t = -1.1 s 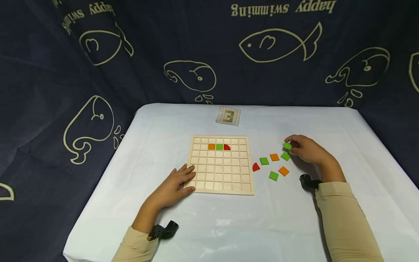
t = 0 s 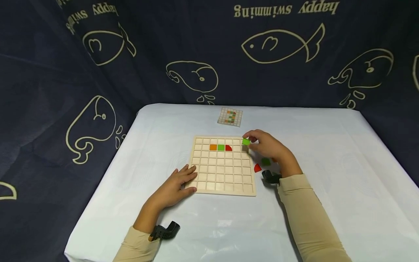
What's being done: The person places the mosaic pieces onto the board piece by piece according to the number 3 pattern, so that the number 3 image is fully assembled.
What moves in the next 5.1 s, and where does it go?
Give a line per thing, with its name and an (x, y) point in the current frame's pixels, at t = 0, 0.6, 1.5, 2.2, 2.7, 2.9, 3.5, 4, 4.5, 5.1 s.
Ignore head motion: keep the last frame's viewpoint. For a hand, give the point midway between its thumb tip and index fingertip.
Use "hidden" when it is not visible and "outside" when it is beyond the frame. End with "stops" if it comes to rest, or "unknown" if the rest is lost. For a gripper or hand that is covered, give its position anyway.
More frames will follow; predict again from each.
green square tile: (246, 142) (233, 146) (228, 153) stops
right hand: (247, 142) (233, 147) (228, 154) (228, 154) (229, 155) (229, 154) (235, 151) (260, 147) (285, 153) (290, 157)

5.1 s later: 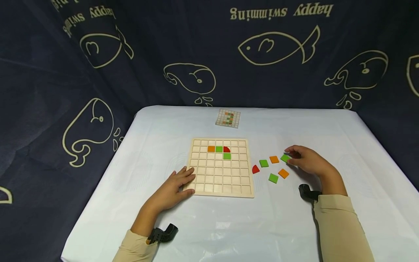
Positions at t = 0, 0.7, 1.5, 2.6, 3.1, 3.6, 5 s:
green square tile: (285, 158) (286, 158) (285, 158) (280, 153) (270, 150) (256, 149) (226, 155)
right hand: (287, 158) (287, 159) (287, 159) (283, 155) (273, 152) (258, 151) (227, 156)

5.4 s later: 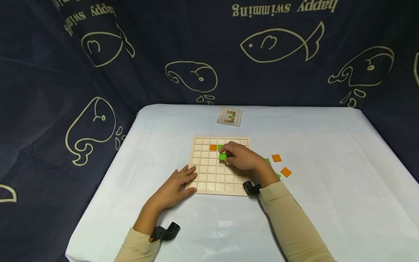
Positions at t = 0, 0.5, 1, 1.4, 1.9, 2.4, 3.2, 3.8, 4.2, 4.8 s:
right hand: (223, 157) (221, 160) (220, 163) (220, 163) (220, 164) (220, 162) (244, 151) (273, 152) (278, 156) (279, 158)

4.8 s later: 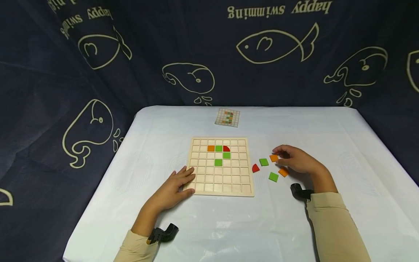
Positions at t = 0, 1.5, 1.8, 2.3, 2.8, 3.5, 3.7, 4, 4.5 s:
orange square tile: (274, 159) (272, 158) (270, 156) (258, 154) (244, 155) (230, 160) (228, 161) stops
right hand: (276, 158) (274, 160) (272, 159) (259, 155) (244, 156) (230, 161) (227, 162) stops

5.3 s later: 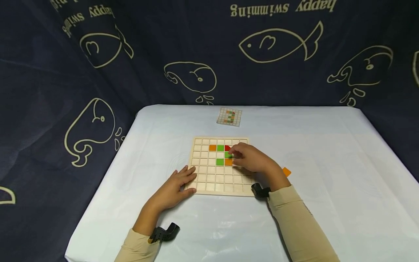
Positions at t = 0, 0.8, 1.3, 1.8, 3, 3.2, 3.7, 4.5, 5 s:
green square tile: (266, 162) (266, 162) (266, 162) (266, 162) (265, 161) (265, 161) (260, 159) (238, 158) (231, 164)
right hand: (232, 159) (277, 157) (276, 161) (271, 162) (267, 163) (267, 163) (262, 160) (239, 159) (232, 165)

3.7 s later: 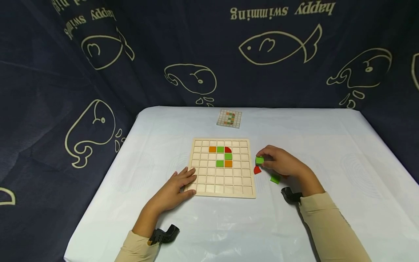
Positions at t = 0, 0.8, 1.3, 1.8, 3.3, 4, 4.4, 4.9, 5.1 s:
green square tile: (260, 160) (238, 159) (231, 165) (228, 169) stops
right hand: (262, 161) (239, 161) (232, 166) (228, 171) (229, 172) (250, 162) (258, 167) stops

